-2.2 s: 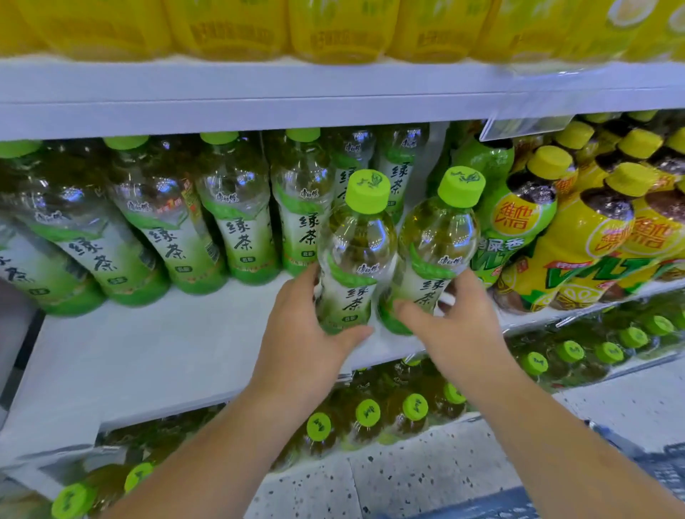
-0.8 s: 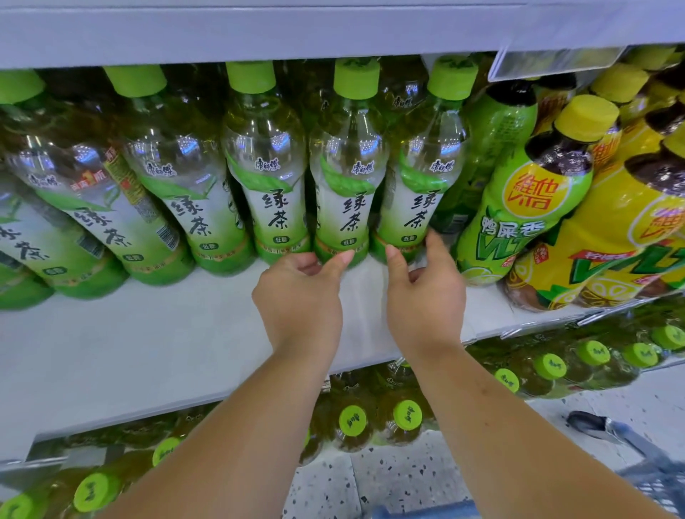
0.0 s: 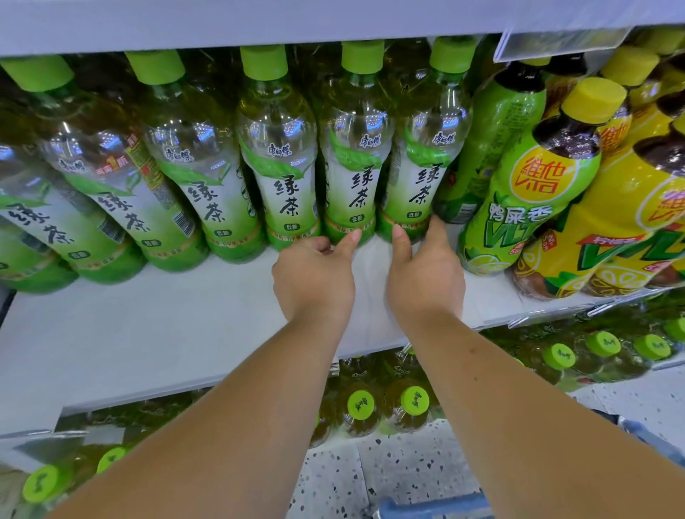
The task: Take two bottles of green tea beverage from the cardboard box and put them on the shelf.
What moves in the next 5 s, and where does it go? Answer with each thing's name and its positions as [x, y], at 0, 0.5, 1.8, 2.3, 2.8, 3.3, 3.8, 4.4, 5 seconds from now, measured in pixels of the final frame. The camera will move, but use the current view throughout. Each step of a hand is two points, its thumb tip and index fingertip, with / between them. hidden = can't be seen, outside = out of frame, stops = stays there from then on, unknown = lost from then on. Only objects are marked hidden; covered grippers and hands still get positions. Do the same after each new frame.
green tea bottle: [355, 148] [353, 171] stops
green tea bottle: [426, 144] [426, 153] [415, 172] stops
left hand: [357, 223]/[346, 258] [335, 264]/[316, 246] unknown

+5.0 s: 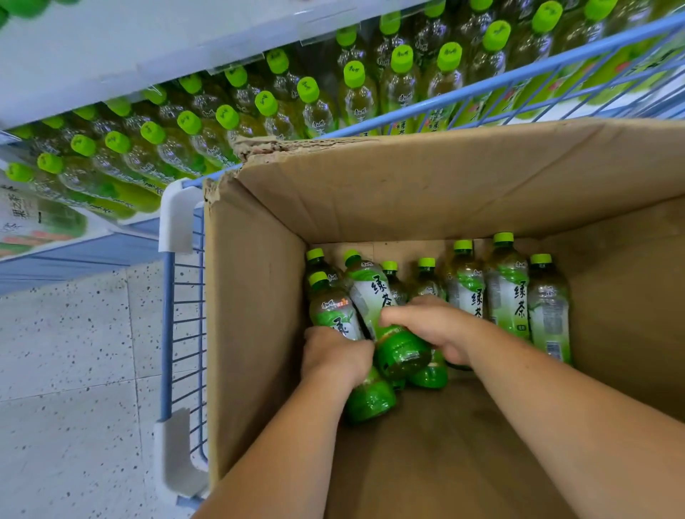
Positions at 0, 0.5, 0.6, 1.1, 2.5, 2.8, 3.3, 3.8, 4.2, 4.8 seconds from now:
green tea bottle: [348, 342] [367, 354] [370, 376] outside outside outside outside outside outside outside
green tea bottle: [383, 316] [447, 359] [468, 379] outside outside outside outside outside outside outside
left hand: [374, 345]/[331, 337] [397, 356]/[374, 356] [406, 377]/[389, 374] outside/[274, 498] outside outside outside outside outside outside
right hand: [377, 327]/[387, 326] [444, 399]/[438, 372] [450, 429]/[444, 376] outside/[435, 480] outside outside outside outside outside outside

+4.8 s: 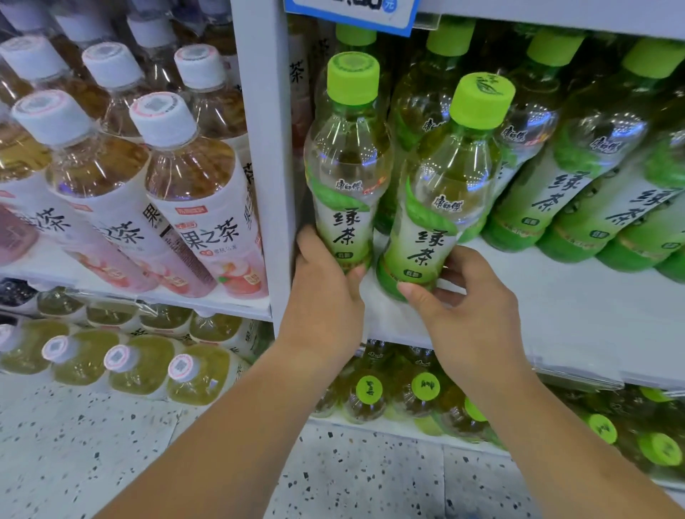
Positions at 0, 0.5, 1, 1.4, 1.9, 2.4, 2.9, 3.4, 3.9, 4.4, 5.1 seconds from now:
green tea bottle: [441, 193] [427, 175] [427, 167] [426, 171] [424, 183] [424, 183] [424, 183] [424, 183] [424, 183] hidden hidden
left hand: [356, 265]/[319, 229] [351, 255]/[311, 210] [350, 251]/[307, 214] [351, 253]/[305, 211] [343, 289]/[325, 252] outside/[256, 460] unknown
right hand: [400, 285]/[425, 248] [393, 261]/[418, 233] [393, 253]/[423, 225] [394, 257]/[426, 228] [420, 293]/[432, 274] [395, 497]/[417, 443] unknown

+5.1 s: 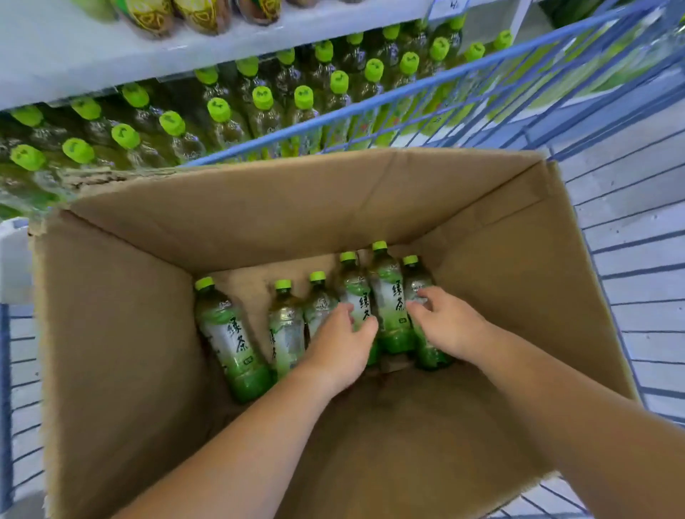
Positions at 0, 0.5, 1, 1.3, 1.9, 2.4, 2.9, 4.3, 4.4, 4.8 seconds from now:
green tea bottle: [355, 300] [355, 300] [353, 310] [347, 319] [342, 328] [323, 333] [267, 344] hidden hidden hidden
green tea bottle: [391, 299] [391, 299] [387, 298] [380, 303] [375, 309] [383, 318] [368, 337] hidden hidden hidden
left hand: [371, 311]/[351, 298] [372, 321]/[349, 311] [372, 327]/[340, 308] [368, 337]/[337, 324] [363, 340]/[343, 327] [339, 355]/[307, 330] [282, 397]/[264, 382] unknown
right hand: [406, 296]/[415, 289] [391, 304]/[399, 306] [384, 313]/[402, 311] [373, 319]/[388, 312] [358, 324]/[382, 312] [365, 339]/[371, 326] [328, 376]/[352, 350] unknown

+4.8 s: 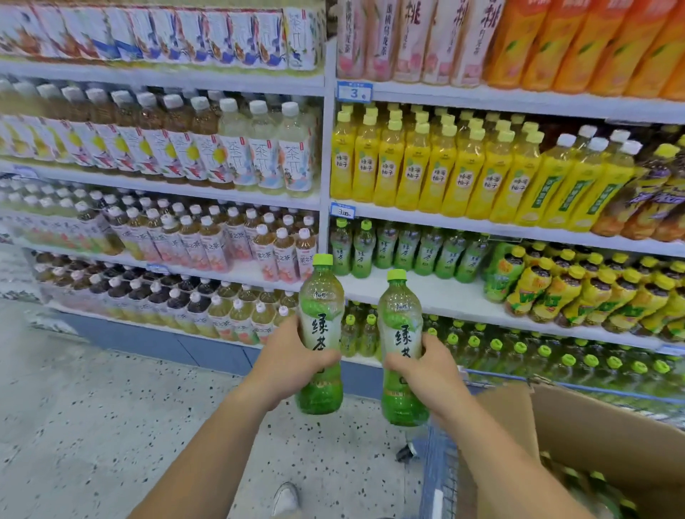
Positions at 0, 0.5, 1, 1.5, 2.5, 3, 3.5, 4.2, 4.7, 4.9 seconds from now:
green tea bottle: [320, 334] [303, 284] [354, 279] [384, 255] stops
green tea bottle: [401, 348] [353, 292] [383, 291] [414, 257] [414, 260] [411, 252] [411, 250] [410, 252] stops
left hand: [337, 353]/[321, 326] [315, 308]/[309, 288] [363, 295]/[356, 285] [390, 273]/[382, 263] [382, 285]/[370, 279] [384, 277]/[376, 286] [386, 274]/[377, 282] [380, 275]/[372, 273] [367, 281]/[364, 284] [360, 285]/[359, 293]
right hand: [380, 356]/[393, 340] [347, 306]/[359, 300] [378, 303]/[387, 298] [405, 269]/[414, 265] [400, 287]/[410, 277] [399, 280]/[407, 271] [399, 277]/[408, 268] [399, 277]/[410, 272] [396, 292]/[405, 291] [391, 301]/[401, 300]

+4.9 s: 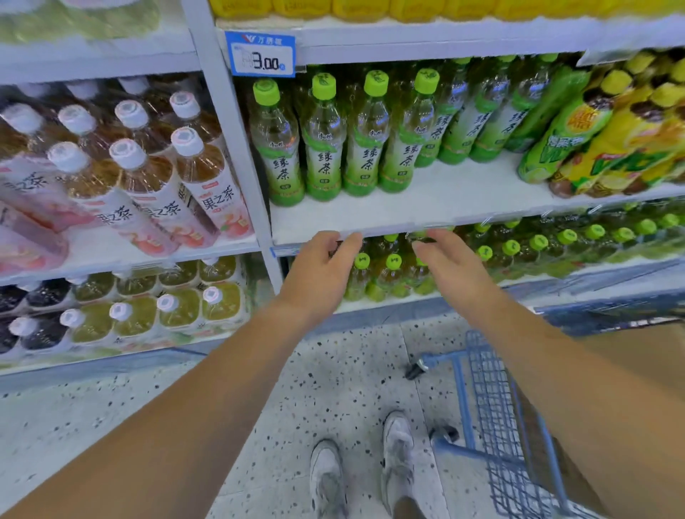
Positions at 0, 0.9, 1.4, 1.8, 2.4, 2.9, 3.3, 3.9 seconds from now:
left hand: [353, 230]/[348, 238] [615, 439]/[519, 347] outside outside outside outside/[653, 398] [635, 416]/[609, 405] [614, 422]/[595, 409]
right hand: [415, 239]/[422, 226] outside outside outside outside outside [683, 402]/[679, 413] [647, 416]/[662, 415]

